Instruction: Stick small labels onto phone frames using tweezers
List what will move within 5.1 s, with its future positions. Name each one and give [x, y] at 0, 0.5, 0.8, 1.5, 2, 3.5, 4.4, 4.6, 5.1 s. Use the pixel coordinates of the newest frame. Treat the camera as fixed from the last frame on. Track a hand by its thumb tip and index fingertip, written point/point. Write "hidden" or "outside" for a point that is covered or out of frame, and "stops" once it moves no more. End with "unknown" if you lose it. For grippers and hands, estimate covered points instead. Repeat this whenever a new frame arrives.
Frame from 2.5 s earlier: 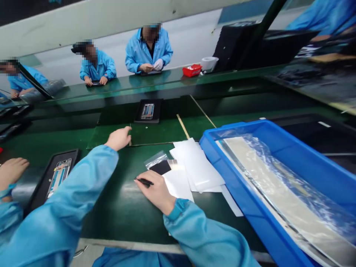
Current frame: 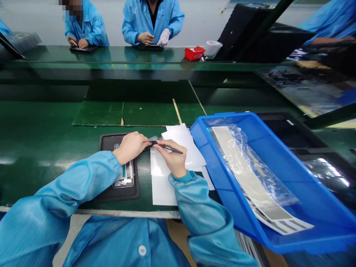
black tweezers: [168, 148] [176, 145] [176, 142] [139, 145] [138, 145] [186, 145] [183, 148] [182, 148] [192, 150]
left hand: [149, 142]/[148, 144] [150, 143]/[147, 144] [124, 143]/[125, 139] [114, 153]/[119, 151] [114, 153]/[119, 151] [141, 157]/[144, 156] [160, 149]/[162, 148] [160, 149]/[161, 148] [157, 149]/[164, 146]
right hand: [156, 145]/[158, 143] [159, 141]/[162, 140] [161, 141]/[165, 140] [125, 147]/[128, 149] [124, 147]/[128, 149] [173, 143]/[177, 142] [171, 148]/[173, 147] [171, 148]/[173, 146] [177, 148]/[180, 147]

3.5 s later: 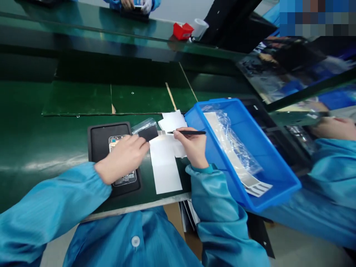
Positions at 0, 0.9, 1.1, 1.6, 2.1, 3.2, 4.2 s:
black tweezers: [188, 133] [182, 136] [181, 136] [194, 138] [172, 146] [140, 146] [139, 145]
small gray label: hidden hidden hidden [167, 139] [141, 152] hidden hidden
left hand: [142, 150]/[144, 148] [158, 138]/[159, 137] [159, 138]/[158, 137] [156, 139]/[163, 135] [138, 148]/[139, 151] [110, 157]/[114, 153] [110, 157]/[113, 153]
right hand: [175, 131]/[177, 130] [171, 136]/[171, 135] [171, 136]/[171, 134] [179, 136]/[180, 135] [154, 148]/[157, 144] [123, 146]/[127, 147] [123, 147]/[127, 147]

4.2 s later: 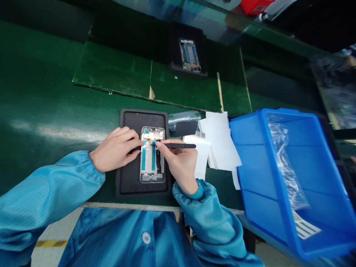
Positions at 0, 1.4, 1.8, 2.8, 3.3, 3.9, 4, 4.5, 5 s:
black tweezers: [178, 145] [182, 145] [182, 145] [209, 141] [216, 140] [235, 137] [236, 136] [234, 139] [233, 146]
black tray with phone frame: [189, 52] [189, 52] [189, 52] [189, 52] [180, 40] [129, 48] [124, 106] [143, 153] [143, 153]
left hand: [139, 149]/[142, 145] [142, 151]/[146, 146] [141, 149]/[147, 142] [157, 75]/[155, 67] [162, 47]/[156, 45] [107, 6]/[98, 19] [122, 48]/[114, 49] [179, 122]/[179, 107] [190, 128]/[184, 128]
right hand: [158, 142]/[160, 143] [164, 141]/[166, 141] [165, 142]/[166, 141] [203, 136]/[200, 135] [212, 134]/[209, 134] [228, 127]/[221, 127] [227, 126]/[221, 125] [221, 130]/[218, 128] [219, 139]/[219, 136]

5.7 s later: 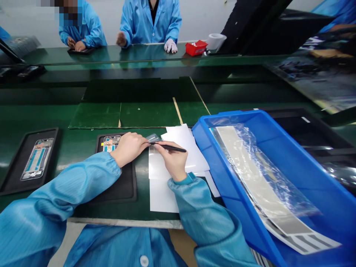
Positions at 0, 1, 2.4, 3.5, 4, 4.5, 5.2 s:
black tweezers: [170, 148] [127, 146] [124, 144] [175, 139] [178, 146] [177, 148] [184, 146]
left hand: [148, 144]/[146, 144] [113, 182]/[113, 177] [105, 158]/[110, 152] [108, 158]/[113, 154] [154, 153]/[158, 147] stops
right hand: [156, 144]/[158, 143] [115, 149]/[121, 149] [113, 147]/[116, 148] [161, 138]/[164, 139] [166, 146]/[168, 145] [166, 148]/[168, 147] [169, 146]/[171, 146]

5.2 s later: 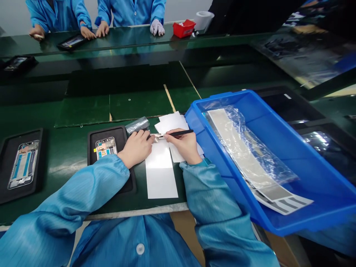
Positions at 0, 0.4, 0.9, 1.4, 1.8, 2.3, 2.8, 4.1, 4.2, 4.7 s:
black tweezers: [178, 133] [175, 136] [163, 140] [147, 139] [137, 139] [135, 138] [123, 137] [119, 145] stops
small gray label: [157, 136] [154, 137] [142, 141] [125, 149] [116, 147] [116, 145] hidden hidden hidden hidden
left hand: [149, 144]/[153, 137] [150, 140]/[150, 142] [135, 145]/[136, 147] [122, 144]/[125, 145] [114, 145]/[116, 147] [105, 143]/[107, 141] [100, 153]/[101, 153] [99, 153]/[100, 156] [99, 154]/[100, 156] [102, 157]/[105, 153]
right hand: [163, 135]/[166, 134] [158, 139]/[161, 137] [144, 143]/[148, 140] [130, 143]/[136, 140] [122, 143]/[128, 139] [120, 141]/[125, 139] [112, 139]/[118, 139] [107, 148]/[110, 148] stops

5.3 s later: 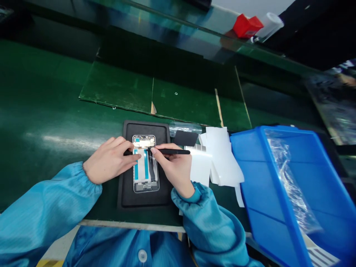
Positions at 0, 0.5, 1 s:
black tweezers: [171, 151] [170, 152] [182, 149]
left hand: [135, 161]/[139, 156] [134, 159]/[141, 150] [121, 146]/[121, 142]
right hand: [153, 149]/[155, 148] [153, 149]/[154, 147] [165, 145]/[164, 144]

